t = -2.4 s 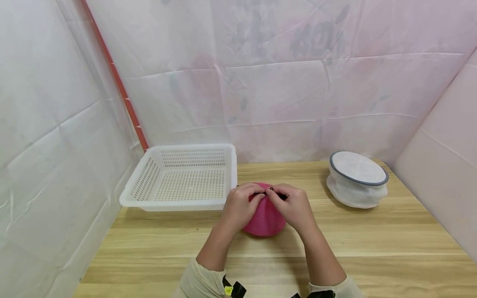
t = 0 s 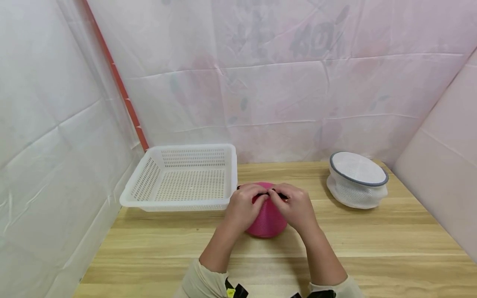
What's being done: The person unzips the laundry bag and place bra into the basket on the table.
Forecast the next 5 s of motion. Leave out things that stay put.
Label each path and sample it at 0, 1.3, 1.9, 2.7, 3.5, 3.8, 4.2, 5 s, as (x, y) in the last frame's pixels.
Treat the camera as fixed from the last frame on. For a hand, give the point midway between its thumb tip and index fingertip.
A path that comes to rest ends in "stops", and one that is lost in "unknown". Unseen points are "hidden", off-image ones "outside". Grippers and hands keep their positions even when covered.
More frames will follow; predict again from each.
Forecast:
right hand: (278, 195) (289, 190) (287, 190) (281, 192) (276, 195) (279, 193) (283, 192) (285, 190)

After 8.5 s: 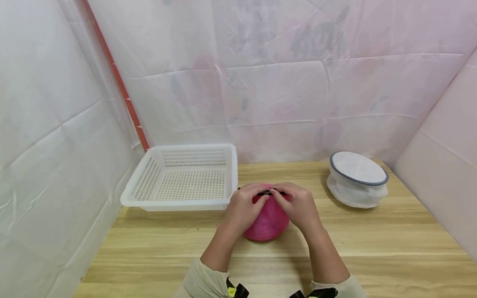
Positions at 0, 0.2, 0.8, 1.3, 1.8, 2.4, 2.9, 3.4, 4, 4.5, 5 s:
right hand: (280, 192) (279, 193) (282, 192) (285, 191) (291, 187) (291, 186) (281, 191) (280, 192) (288, 190) (294, 186) (290, 188)

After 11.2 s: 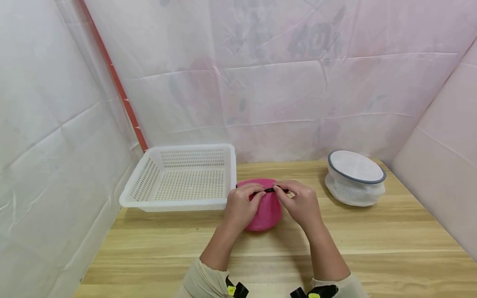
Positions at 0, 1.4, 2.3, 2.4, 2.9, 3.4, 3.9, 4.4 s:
pink mesh laundry bag: (263, 205) (264, 198) (264, 196) (264, 198) (268, 193) stops
left hand: (273, 192) (276, 198) (279, 201) (279, 200) (278, 204) (281, 213) (274, 192) (267, 200)
right hand: (284, 188) (294, 184) (285, 194) (287, 192) (306, 180) (294, 190) stops

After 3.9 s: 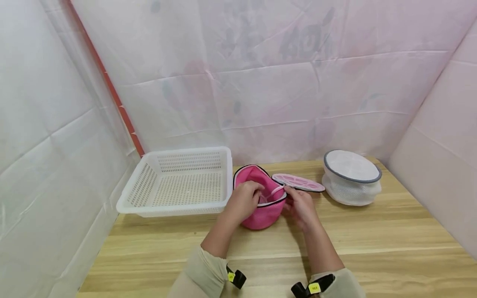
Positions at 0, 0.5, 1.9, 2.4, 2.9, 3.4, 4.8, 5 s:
pink mesh laundry bag: (265, 197) (265, 197) (262, 197) (261, 197) (262, 197) (263, 196) (260, 176) (260, 176)
rolled black garment: hidden hidden (227, 164) (215, 182) (213, 194) stops
left hand: (270, 193) (264, 201) (241, 160) (226, 182) (225, 186) (268, 208) (260, 196) (261, 197)
right hand: (292, 189) (292, 189) (292, 190) (291, 191) (292, 192) (291, 195) (356, 180) (360, 181)

